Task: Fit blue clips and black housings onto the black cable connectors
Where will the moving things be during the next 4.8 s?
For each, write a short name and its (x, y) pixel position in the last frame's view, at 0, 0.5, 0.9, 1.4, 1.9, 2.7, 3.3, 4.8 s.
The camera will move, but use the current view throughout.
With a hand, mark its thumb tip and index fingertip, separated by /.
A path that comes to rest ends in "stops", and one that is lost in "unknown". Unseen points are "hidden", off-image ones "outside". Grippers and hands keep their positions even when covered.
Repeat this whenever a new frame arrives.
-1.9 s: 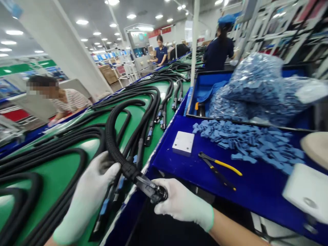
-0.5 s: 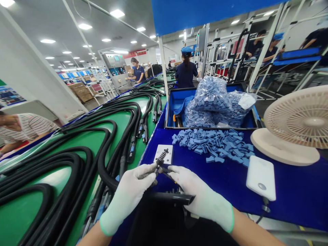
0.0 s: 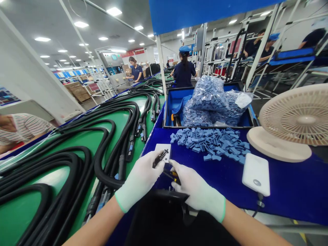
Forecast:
yellow-handled pliers: (173, 175) (171, 176) (192, 170) stops
black cable with connector: (114, 183) (117, 182) (119, 178) (113, 194) (112, 200) (121, 176) (140, 125) (88, 181)
left hand: (165, 161)/(168, 151) (164, 160)/(165, 152) (165, 170)/(167, 158) (169, 185)/(176, 182) (171, 191)/(180, 193) (141, 177)/(140, 171) (153, 129)/(152, 128) (79, 196)/(81, 190)
right hand: (176, 183)/(169, 171) (179, 182)/(174, 181) (177, 198)/(175, 181) (178, 188)/(178, 182) (178, 204)/(172, 177) (186, 194)/(176, 185) (199, 158)/(198, 155) (156, 154)/(155, 154)

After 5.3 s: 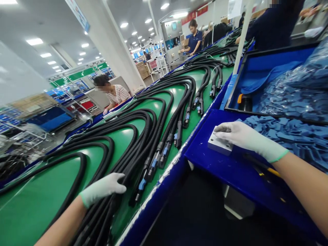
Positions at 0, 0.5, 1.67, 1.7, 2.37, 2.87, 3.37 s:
yellow-handled pliers: (266, 172) (266, 172) (226, 156) (226, 156) (227, 160) (231, 155) hidden
black cable with connector: (123, 179) (154, 149) (179, 148) (179, 148) (181, 145) (184, 142) (184, 142)
left hand: (123, 187)/(127, 175) (148, 139)/(151, 132) (222, 150)/(223, 144) (222, 150)/(223, 144) (228, 144)/(229, 141) (238, 142)/(237, 138) (239, 138)/(238, 134)
right hand: (218, 134)/(215, 133) (188, 207)/(178, 179) (262, 187)/(233, 167) (261, 187)/(233, 166) (256, 180)/(244, 175) (245, 167)/(240, 168) (271, 177)/(269, 156)

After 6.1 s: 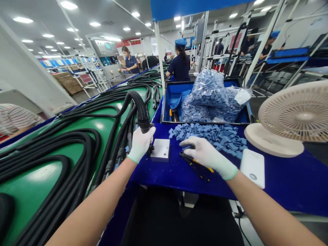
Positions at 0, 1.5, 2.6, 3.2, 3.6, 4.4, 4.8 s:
yellow-handled pliers: (195, 165) (195, 165) (195, 165) (195, 165) (195, 165) (195, 165) (188, 157)
black cable with connector: hidden outside (109, 187) (92, 168) (89, 173) (86, 185) (101, 177)
small blue clip: (183, 146) outside hidden hidden hidden hidden hidden
right hand: (187, 150)/(181, 146) (154, 148)/(153, 148) (145, 234)/(131, 221) (152, 214)/(141, 202) (146, 211)/(144, 211) (155, 216)/(149, 206) (189, 175)/(196, 165)

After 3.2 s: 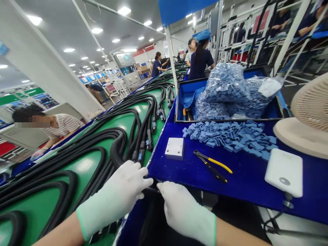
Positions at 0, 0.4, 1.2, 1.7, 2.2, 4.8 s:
yellow-handled pliers: (210, 164) (210, 164) (210, 164) (202, 154) (192, 162) (215, 160)
black cable with connector: (119, 159) (117, 162) (115, 172) (125, 166) (137, 159) (162, 148)
left hand: (143, 192)/(149, 187) (138, 198)/(145, 192) (143, 194)/(154, 183) unknown
right hand: (167, 203)/(157, 191) (161, 200)/(160, 199) (169, 205)/(164, 195) (203, 172)/(210, 163) (198, 179)/(187, 175) (197, 179)/(197, 161)

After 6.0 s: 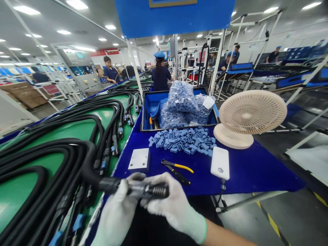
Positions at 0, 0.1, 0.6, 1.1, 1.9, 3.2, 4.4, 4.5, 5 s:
yellow-handled pliers: (175, 169) (175, 169) (175, 169) (175, 169) (175, 169) (175, 169) (155, 178) (146, 183) (146, 185)
black cable with connector: (108, 184) (92, 183) (103, 135) (116, 135) (73, 157) hidden hidden hidden hidden
black cable with connector: hidden hidden hidden hidden hidden outside (70, 204) (69, 204) (76, 201)
small blue clip: hidden hidden hidden (147, 150) (85, 187) hidden hidden hidden hidden
left hand: (129, 180)/(139, 179) (113, 177)/(116, 172) (121, 137)/(119, 136) (130, 141)/(129, 140) (81, 156)/(85, 154) outside (126, 182)/(127, 175) (127, 182)/(129, 174) (132, 184)/(134, 179)
right hand: (149, 209)/(151, 182) (146, 214)/(144, 192) (172, 157)/(171, 155) (143, 156)/(144, 155) (128, 160)/(130, 160) outside (163, 185)/(160, 186) (151, 200)/(146, 197) (158, 193)/(150, 195)

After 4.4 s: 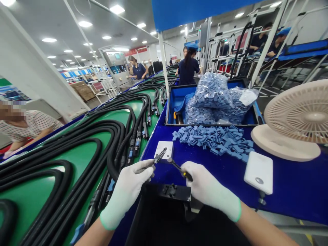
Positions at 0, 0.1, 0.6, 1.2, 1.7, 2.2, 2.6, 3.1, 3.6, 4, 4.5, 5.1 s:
yellow-handled pliers: (180, 170) (173, 172) (172, 174) (175, 172) (177, 169) (174, 167) (190, 163) (199, 172) stops
black cable with connector: (115, 174) (115, 174) (119, 173) (123, 169) (126, 165) (125, 165) (123, 162) (130, 168) (129, 173) (131, 167) (135, 125) (147, 126)
left hand: (155, 167)/(155, 161) (156, 167)/(157, 161) (160, 170)/(162, 166) (166, 157)/(167, 152) (170, 156)/(172, 150) (171, 153)/(173, 149) (165, 148)/(168, 143) (177, 172)/(183, 169) (176, 175)/(177, 146) (146, 165)/(151, 159) (151, 128)/(149, 125) (158, 131)/(157, 128)
right hand: (188, 178)/(185, 179) (177, 189)/(172, 185) (182, 184)/(175, 185) (176, 180)/(176, 170) (180, 178)/(181, 177) (179, 175)/(179, 173) (196, 177)/(190, 162) (181, 181)/(181, 166) (182, 186)/(181, 169) (168, 200)/(168, 177) (188, 142)/(188, 141) (165, 148)/(166, 149)

